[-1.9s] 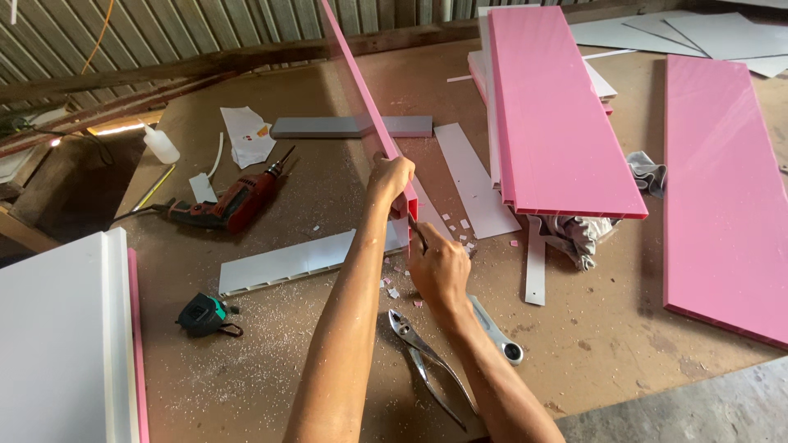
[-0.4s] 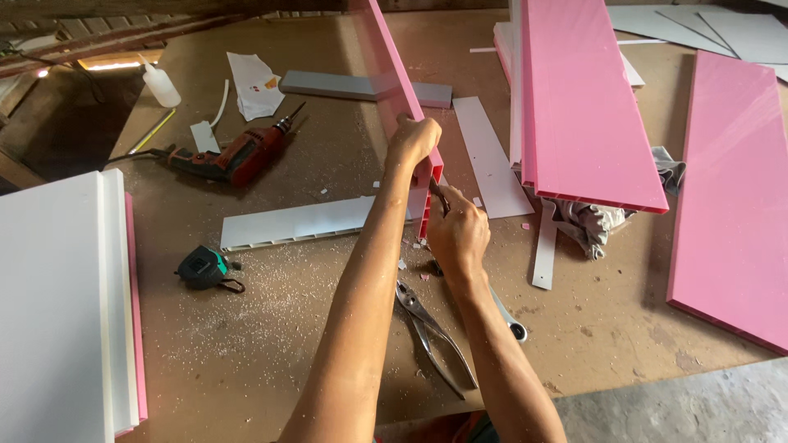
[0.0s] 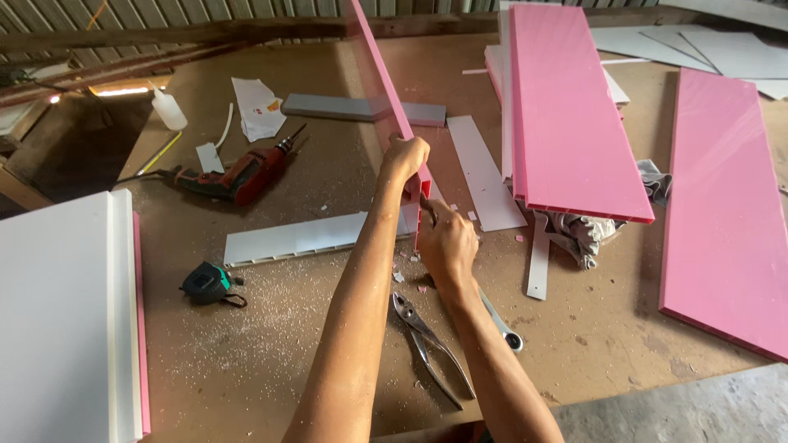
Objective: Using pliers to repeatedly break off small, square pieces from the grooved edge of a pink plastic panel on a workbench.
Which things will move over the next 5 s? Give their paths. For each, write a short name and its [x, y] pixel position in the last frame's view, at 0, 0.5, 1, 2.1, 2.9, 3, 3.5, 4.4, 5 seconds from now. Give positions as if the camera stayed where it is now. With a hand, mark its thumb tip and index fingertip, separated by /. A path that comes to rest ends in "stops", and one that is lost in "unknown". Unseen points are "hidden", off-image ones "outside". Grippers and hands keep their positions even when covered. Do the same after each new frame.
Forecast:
pink plastic panel: [389, 108] [384, 104] [381, 105] [376, 98] [374, 94] [374, 93] [375, 97] stops
folded brown sandpaper piece: [428, 209] [427, 209] [428, 207] [441, 211] [438, 208] [438, 209] [449, 218] [441, 216] [438, 217]
right hand: [430, 220]/[427, 212] [428, 221]/[425, 212] [432, 214]/[425, 207] [435, 221]/[444, 216] [430, 209]/[434, 217] [431, 209]/[437, 215] [444, 216]/[440, 220] [439, 215]/[443, 207] [438, 221]/[447, 197]

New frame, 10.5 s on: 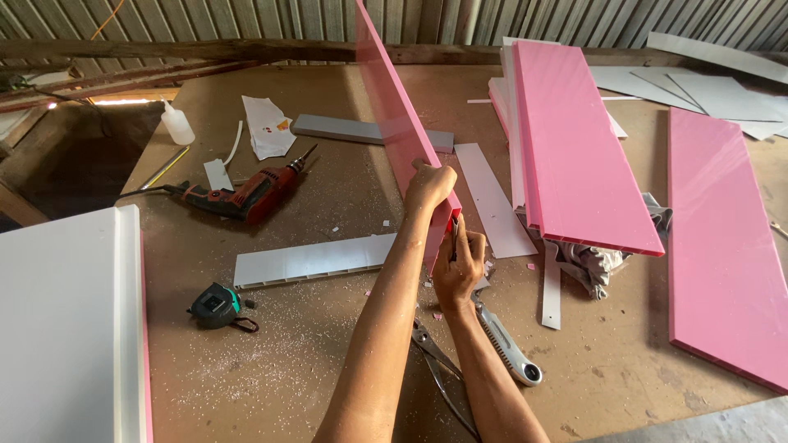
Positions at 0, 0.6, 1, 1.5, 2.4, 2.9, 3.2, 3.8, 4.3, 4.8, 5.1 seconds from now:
folded brown sandpaper piece: [453, 239] [452, 239] [454, 241] [455, 236] [454, 237] [454, 237] [454, 238] [454, 240] [454, 238] [509, 254] [534, 296]
right hand: [452, 238]/[460, 219] [452, 238]/[461, 219] [452, 239]/[460, 221] [453, 237]/[461, 220] [453, 237]/[461, 220] [453, 237]/[460, 220] [453, 238]/[459, 220] [453, 238]/[460, 222] [453, 238]/[459, 220] [497, 268]/[503, 254] [524, 297]/[536, 283]

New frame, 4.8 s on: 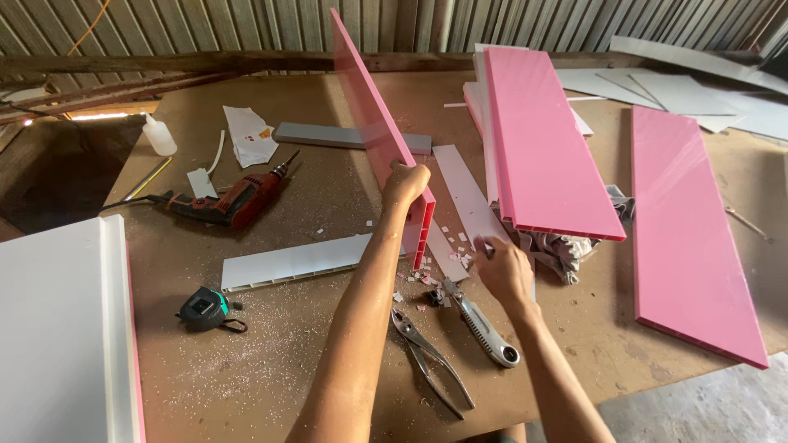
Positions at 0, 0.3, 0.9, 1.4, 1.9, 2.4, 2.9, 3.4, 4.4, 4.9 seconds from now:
pink plastic panel: [383, 126] [382, 128] [374, 144] [370, 152] [363, 171] [361, 181] [382, 169] [385, 170] [351, 145] [357, 158]
folded brown sandpaper piece: [485, 247] [510, 286] [507, 292] stops
silver utility knife: [483, 327] [483, 327] [483, 327] [483, 327] [483, 327] [483, 327] [464, 308] [479, 330] [472, 315] [468, 308]
left hand: [425, 188]/[405, 176] [426, 192]/[410, 185] [389, 179]/[381, 176] [364, 170]/[349, 162] [336, 203]/[328, 193] [353, 227]/[338, 213] [389, 200]/[378, 181] [377, 219]/[363, 203] [402, 175]/[369, 181] [400, 205]/[375, 184]
right hand: [474, 261]/[480, 248] [501, 288]/[512, 274] [512, 284]/[514, 282] [512, 284]/[512, 279] [517, 285]/[517, 278] [481, 290]/[487, 273] [457, 337]/[476, 299] [455, 283]/[465, 279] [392, 239]/[400, 228] [469, 341]/[484, 312]

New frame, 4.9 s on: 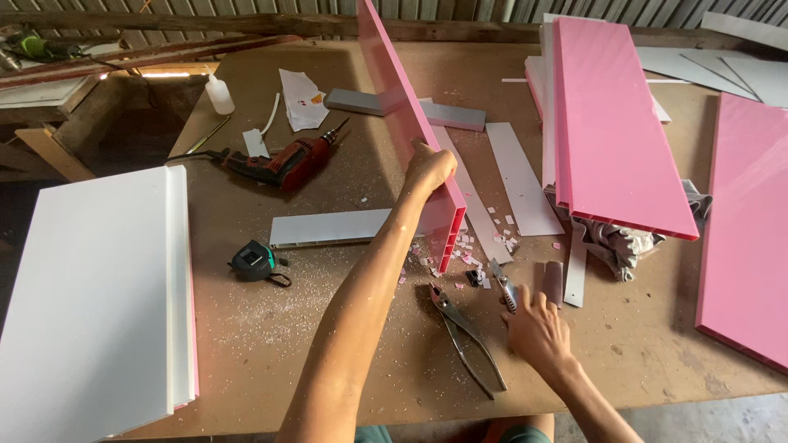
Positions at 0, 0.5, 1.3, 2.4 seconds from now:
silver utility knife: [506, 290] [493, 285] [471, 260] [466, 257]
left hand: [450, 176]/[426, 152] [442, 157]/[422, 138] [457, 154]/[419, 133] [457, 155]/[422, 134]
right hand: [504, 323]/[522, 296] [492, 277]/[484, 263] [477, 231]/[476, 207] [477, 225]/[467, 214]

